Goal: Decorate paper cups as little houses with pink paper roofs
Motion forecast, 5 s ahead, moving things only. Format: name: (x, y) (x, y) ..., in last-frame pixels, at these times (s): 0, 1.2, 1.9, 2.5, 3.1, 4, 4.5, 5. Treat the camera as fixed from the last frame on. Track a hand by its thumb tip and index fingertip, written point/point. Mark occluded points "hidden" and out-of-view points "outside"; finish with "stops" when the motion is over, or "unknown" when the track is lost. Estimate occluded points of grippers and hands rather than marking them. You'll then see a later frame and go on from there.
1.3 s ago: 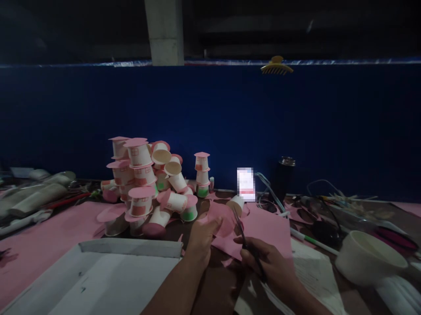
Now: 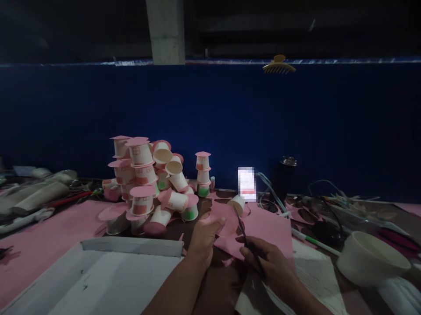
round pink paper cutout: (224, 220) (220, 215) (221, 212) (226, 217) (228, 218) (227, 218) (226, 217) (223, 215)
left hand: (227, 216)/(222, 209) (224, 215)/(223, 214) (224, 213)/(222, 213) (229, 217)/(225, 219) (231, 219)/(226, 222) (231, 220)/(225, 223) (228, 218)/(225, 221) (224, 216)/(222, 219)

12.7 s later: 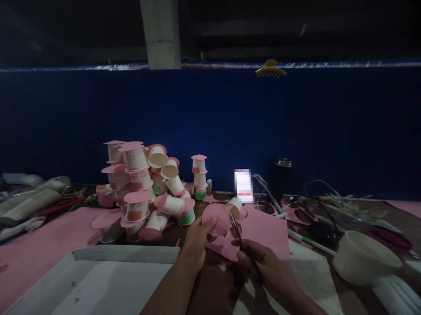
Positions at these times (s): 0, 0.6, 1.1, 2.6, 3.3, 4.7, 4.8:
round pink paper cutout: (216, 220) (223, 224) (223, 224) (220, 222) stops
left hand: (218, 217)/(217, 217) (224, 221)/(222, 226) (226, 221)/(222, 228) (222, 219)/(220, 222) (222, 219)/(219, 224) stops

